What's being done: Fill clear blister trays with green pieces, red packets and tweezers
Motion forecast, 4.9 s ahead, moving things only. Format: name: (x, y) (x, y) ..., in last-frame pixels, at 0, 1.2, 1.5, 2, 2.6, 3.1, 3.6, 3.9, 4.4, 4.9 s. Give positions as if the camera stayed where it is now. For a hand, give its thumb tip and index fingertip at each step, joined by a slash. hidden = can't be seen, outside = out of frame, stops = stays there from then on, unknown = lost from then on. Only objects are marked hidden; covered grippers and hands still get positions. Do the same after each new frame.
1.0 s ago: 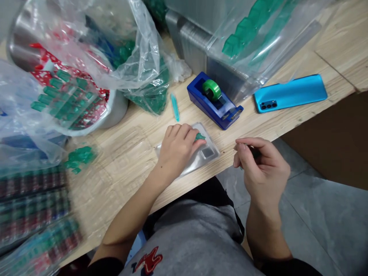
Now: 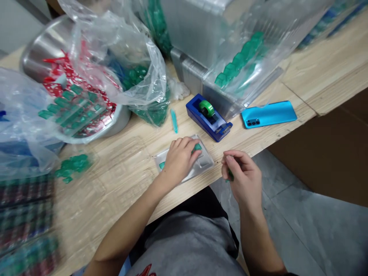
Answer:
small green piece: hidden (144, 201) (151, 200) (156, 209) (152, 220) (140, 193) hidden hidden hidden hidden
small green piece: hidden (167, 199) (170, 206) (174, 214) (180, 210) (171, 198) (137, 208) (129, 223) (103, 234) (139, 227)
left hand: (197, 150)/(198, 141) (136, 211)/(148, 199) (144, 209)/(150, 191) (158, 212)/(154, 210) (141, 226)/(155, 216) (126, 197)/(136, 190) (87, 189)/(87, 179) (139, 223)/(128, 214) (93, 239)/(107, 221) (144, 228)/(134, 224)
right hand: (225, 157)/(223, 154) (173, 186)/(161, 181) (154, 206)/(154, 189) (163, 202)/(150, 204) (164, 201)/(155, 207) (168, 201)/(164, 183) (140, 209)/(133, 195) (136, 233)/(114, 201) (138, 222)/(125, 223) (135, 222)/(139, 220)

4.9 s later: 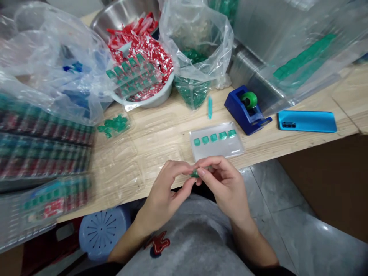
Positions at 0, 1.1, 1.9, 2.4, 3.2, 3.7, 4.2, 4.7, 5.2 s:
small green piece: (195, 175) (189, 181) (190, 190) (191, 181) (192, 188) (187, 178) (175, 162) (179, 160) hidden
left hand: (190, 181)/(194, 170) (184, 178)/(189, 175) (188, 191)/(189, 191) (187, 180)/(190, 178) (193, 194)/(177, 197) (182, 172)/(174, 168) (171, 167)/(171, 163) (182, 163)/(186, 153) (136, 135)/(137, 136)
right hand: (196, 168)/(199, 168) (190, 185)/(183, 167) (186, 196)/(196, 191) (194, 180)/(197, 184) (197, 182)/(199, 188) (206, 170)/(200, 167) (216, 148)/(195, 148) (203, 162)/(185, 143) (123, 160)/(131, 128)

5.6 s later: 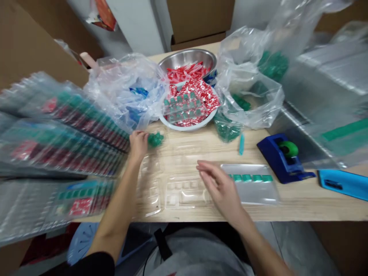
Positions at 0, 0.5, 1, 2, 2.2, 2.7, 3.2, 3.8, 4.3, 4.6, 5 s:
clear blister tray: (250, 184) (250, 184) (250, 184) (250, 184) (250, 185) (264, 184) (203, 150) (202, 144) stops
small green piece: (267, 179) (267, 179) (267, 179) (267, 179) (268, 180) (283, 182) (216, 142) (213, 136) stops
handful of green pieces: hidden hidden hidden (302, 191) (307, 200) (312, 207) (305, 206) (255, 192) (258, 199) (263, 201) (261, 208)
left hand: (148, 134)/(148, 134) (146, 147)/(148, 146) (147, 163)/(147, 160) (241, 202)/(237, 204) (240, 200)/(236, 205) (252, 195)/(253, 202) (196, 160)/(196, 163) (222, 177)/(230, 174) (243, 200)/(253, 192) (245, 197)/(249, 192) (244, 196)/(245, 192)
right hand: (201, 172)/(195, 164) (227, 78)/(229, 78) unknown

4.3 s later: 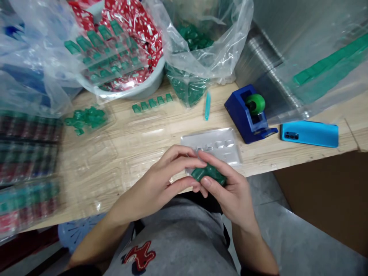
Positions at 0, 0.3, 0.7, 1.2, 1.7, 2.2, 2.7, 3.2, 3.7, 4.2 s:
handful of green pieces: (209, 175) (216, 176) (214, 183) (210, 180) (210, 177) (230, 171) (233, 169) (210, 171) (206, 190) (221, 184)
small green piece: hidden (199, 170) (196, 169) (187, 171) (191, 174) (191, 149) stops
left hand: (195, 177)/(206, 166) (196, 175)/(201, 168) (196, 172)/(198, 168) (186, 177)/(193, 165) (184, 177)/(195, 165) (190, 153)/(195, 148) (158, 135)/(162, 127) (134, 133)/(140, 126) (193, 176)/(204, 168) (194, 175)/(200, 165)
right hand: (199, 176)/(199, 152) (193, 179)/(199, 161) (195, 179)/(196, 168) (198, 173)/(189, 164) (198, 172)/(195, 168) (215, 165)/(214, 162) (218, 164)/(216, 157) (202, 169)/(205, 159) (206, 175)/(194, 187) (203, 177)/(203, 173)

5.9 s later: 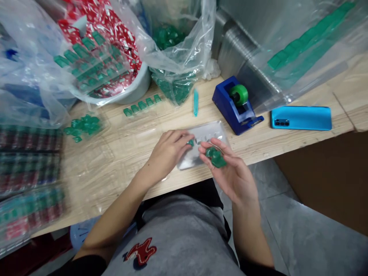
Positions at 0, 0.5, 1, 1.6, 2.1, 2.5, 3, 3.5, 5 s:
handful of green pieces: (216, 157) (208, 161) (211, 166) (213, 165) (240, 160) (232, 156) (225, 165) (232, 170) (225, 178)
small green piece: hidden hidden (196, 160) (195, 163) (199, 140) (200, 140) (202, 140) stops
small green piece: hidden hidden hidden hidden hidden hidden (221, 156) (214, 161) (207, 165)
left hand: (191, 145)/(196, 137) (200, 161)/(207, 152) (195, 163)/(191, 165) (198, 166)/(193, 163) (204, 143)/(204, 140) (205, 143)/(204, 142) (217, 159)/(223, 155) (208, 156)/(213, 160) (203, 164)/(205, 164)
right hand: (219, 154)/(212, 141) (206, 167)/(202, 139) (196, 162)/(193, 152) (199, 161)/(198, 162) (230, 153)/(228, 151) (229, 153)/(227, 140) (223, 157)/(221, 134) (220, 160)/(218, 161) (214, 164)/(205, 161)

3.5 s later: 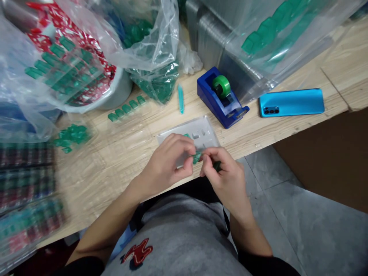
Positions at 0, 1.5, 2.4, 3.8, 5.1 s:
handful of green pieces: (217, 166) (206, 175) (216, 170) (248, 155) hidden
small green piece: (197, 158) (188, 164) (182, 162) (175, 164) (191, 165)
left hand: (189, 155)/(194, 158) (185, 163)/(185, 163) (182, 159)/(182, 161) (176, 164)/(178, 166) (186, 170)/(197, 157)
right hand: (204, 157)/(201, 158) (195, 161)/(184, 160) (200, 159)/(187, 156) (234, 143)/(229, 138) (201, 176)/(191, 168)

